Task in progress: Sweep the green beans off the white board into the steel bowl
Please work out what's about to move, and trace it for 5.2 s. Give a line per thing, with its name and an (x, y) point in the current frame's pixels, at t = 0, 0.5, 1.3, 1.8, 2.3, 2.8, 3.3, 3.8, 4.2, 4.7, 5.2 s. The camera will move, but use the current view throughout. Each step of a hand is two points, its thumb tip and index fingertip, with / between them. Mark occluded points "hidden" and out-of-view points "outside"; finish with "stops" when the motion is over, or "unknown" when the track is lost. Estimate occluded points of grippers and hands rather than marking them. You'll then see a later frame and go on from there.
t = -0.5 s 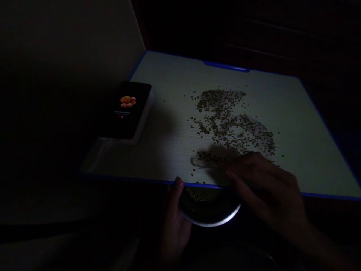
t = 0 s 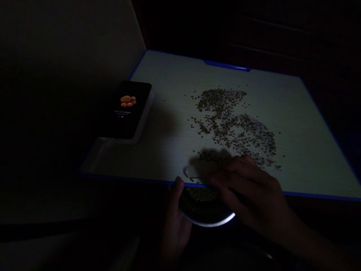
steel bowl: (208, 205) (209, 205) (209, 206) (212, 206) (215, 206) (240, 212) (250, 214) (251, 212) (247, 209) (250, 208) (250, 209)
small clear plastic scraper: (200, 174) (214, 169) (227, 177) (241, 154) (242, 148) (243, 142) (271, 148) (255, 142) (254, 138) (274, 164) (261, 176)
right hand: (219, 182)/(208, 181) (233, 183)/(225, 182) (254, 190)/(247, 189) (258, 161)/(252, 154) unknown

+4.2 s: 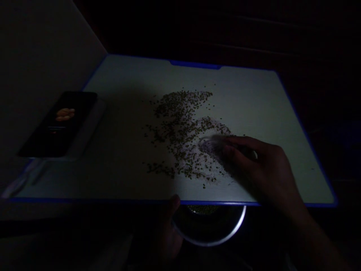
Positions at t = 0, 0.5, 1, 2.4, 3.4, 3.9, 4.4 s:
small clear plastic scraper: (212, 145) (231, 175) (215, 189) (226, 180) (226, 190) (227, 192) (223, 197)
left hand: (177, 192)/(175, 186) (180, 193)/(182, 181) (181, 194)/(182, 182) (180, 192)/(181, 183) (180, 192)/(185, 184) (181, 192)/(185, 190) (179, 192)/(182, 182)
right hand: (224, 148)/(220, 143) (243, 180)/(240, 176) (231, 193)/(224, 190) (238, 185)/(233, 180) (244, 196)/(239, 195) (243, 199)/(237, 198) (243, 204)/(236, 204)

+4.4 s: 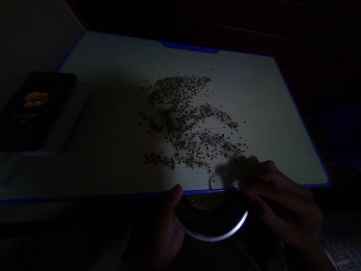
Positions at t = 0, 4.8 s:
small clear plastic scraper: (226, 184) (182, 102)
scattered green beans: (186, 124) (172, 128)
right hand: (246, 190)/(240, 190) (188, 101)/(182, 102)

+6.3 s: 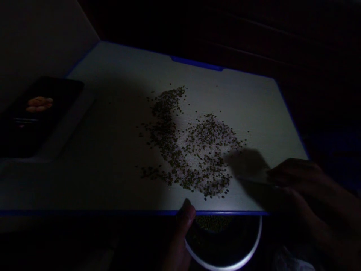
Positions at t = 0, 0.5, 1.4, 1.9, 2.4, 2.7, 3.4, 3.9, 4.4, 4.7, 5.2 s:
steel bowl: (223, 238) (217, 238) (217, 238) (217, 239) stops
small clear plastic scraper: (252, 175) (251, 176) (234, 203) (224, 195) (214, 203) (230, 191) (236, 199) (225, 206) (226, 200) (226, 205) (222, 206)
left hand: (183, 201)/(184, 190) (187, 202)/(184, 189) (189, 201)/(188, 186) (188, 202)/(186, 185) (187, 204)/(189, 192) (186, 204)/(179, 182) (188, 202)/(181, 181) (187, 202)/(186, 183) stops
right hand: (278, 191)/(269, 184) (264, 180)/(259, 180) (251, 207)/(243, 204) (237, 198)/(232, 193) (235, 216)/(227, 212) (243, 197)/(239, 194) (250, 205)/(245, 203) (245, 216)/(238, 213) (243, 207)/(237, 205) (244, 213)/(236, 211) (242, 217)/(233, 215)

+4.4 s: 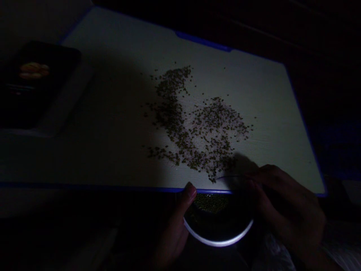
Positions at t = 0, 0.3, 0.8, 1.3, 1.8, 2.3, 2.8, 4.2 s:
small clear plastic scraper: (231, 179) (232, 184) (228, 184) (232, 179) (227, 183) (222, 184) (226, 182) (236, 171)
left hand: (193, 183)/(187, 167) (192, 182)/(187, 167) (193, 183)/(189, 168) (193, 183)/(186, 167) (192, 183)/(188, 168) (195, 184)/(194, 172) (193, 183)/(187, 167) (193, 184)/(185, 166)
right hand: (248, 185)/(243, 183) (248, 190)/(242, 188) (247, 194)/(240, 191) (248, 188)/(243, 187) (246, 193)/(239, 191) (241, 193)/(235, 191) (241, 190)/(234, 188) (248, 179)/(245, 178)

